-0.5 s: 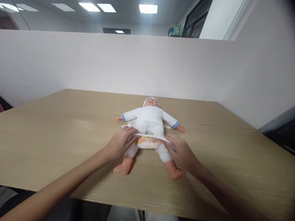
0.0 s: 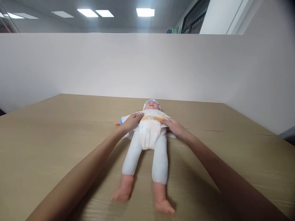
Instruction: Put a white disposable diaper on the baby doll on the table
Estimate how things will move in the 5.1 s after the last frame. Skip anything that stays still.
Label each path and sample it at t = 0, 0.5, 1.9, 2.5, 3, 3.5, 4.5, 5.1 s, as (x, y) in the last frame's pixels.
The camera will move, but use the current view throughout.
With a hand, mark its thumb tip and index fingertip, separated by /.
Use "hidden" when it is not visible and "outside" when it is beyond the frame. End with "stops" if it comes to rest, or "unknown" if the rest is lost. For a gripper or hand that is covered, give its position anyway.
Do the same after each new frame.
white disposable diaper: (150, 131) (148, 132) (148, 143) (148, 142) (149, 143) (149, 143) (150, 143) (148, 146)
left hand: (147, 114)/(139, 121) (145, 115)/(139, 123) (172, 139)/(167, 133) (170, 140)/(167, 132) (169, 140)/(169, 127) (169, 138)/(170, 123) (126, 139)/(123, 137) (123, 133)/(118, 140)
right hand: (159, 120)/(156, 123) (160, 121)/(157, 113) (170, 140)/(175, 142) (174, 138)/(179, 142) (166, 131)/(172, 136) (162, 125)/(167, 133) (165, 140)/(160, 129) (135, 129)/(129, 130)

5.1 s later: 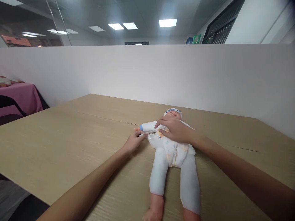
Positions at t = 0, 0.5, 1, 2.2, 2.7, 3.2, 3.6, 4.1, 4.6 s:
left hand: (148, 133)/(142, 139) (157, 126)/(151, 133) (166, 123)/(164, 132) (175, 166)/(165, 163) (173, 160)/(169, 160) (173, 160)/(166, 158) (171, 159)/(161, 148) (175, 158)/(170, 155) (176, 156)/(171, 154)
right hand: (161, 131)/(155, 132) (160, 134)/(163, 141) (168, 126)/(176, 134) (186, 168)/(187, 170) (181, 171)/(179, 164) (180, 168)/(181, 163) (186, 165)/(184, 161) (183, 171)/(179, 161) (184, 164)/(189, 158)

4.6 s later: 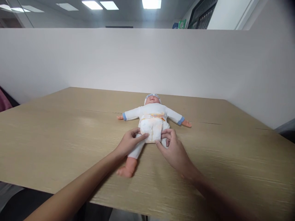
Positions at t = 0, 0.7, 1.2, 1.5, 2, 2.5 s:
left hand: (150, 134)/(148, 135) (151, 134)/(151, 135) (151, 132)/(152, 132) (150, 131)/(151, 132) (146, 127)/(144, 135) (140, 130)/(135, 129)
right hand: (158, 140)/(163, 135) (158, 138)/(159, 140) (159, 138)/(160, 139) (158, 136)/(159, 140) (159, 136)/(160, 137) (161, 139)/(165, 140)

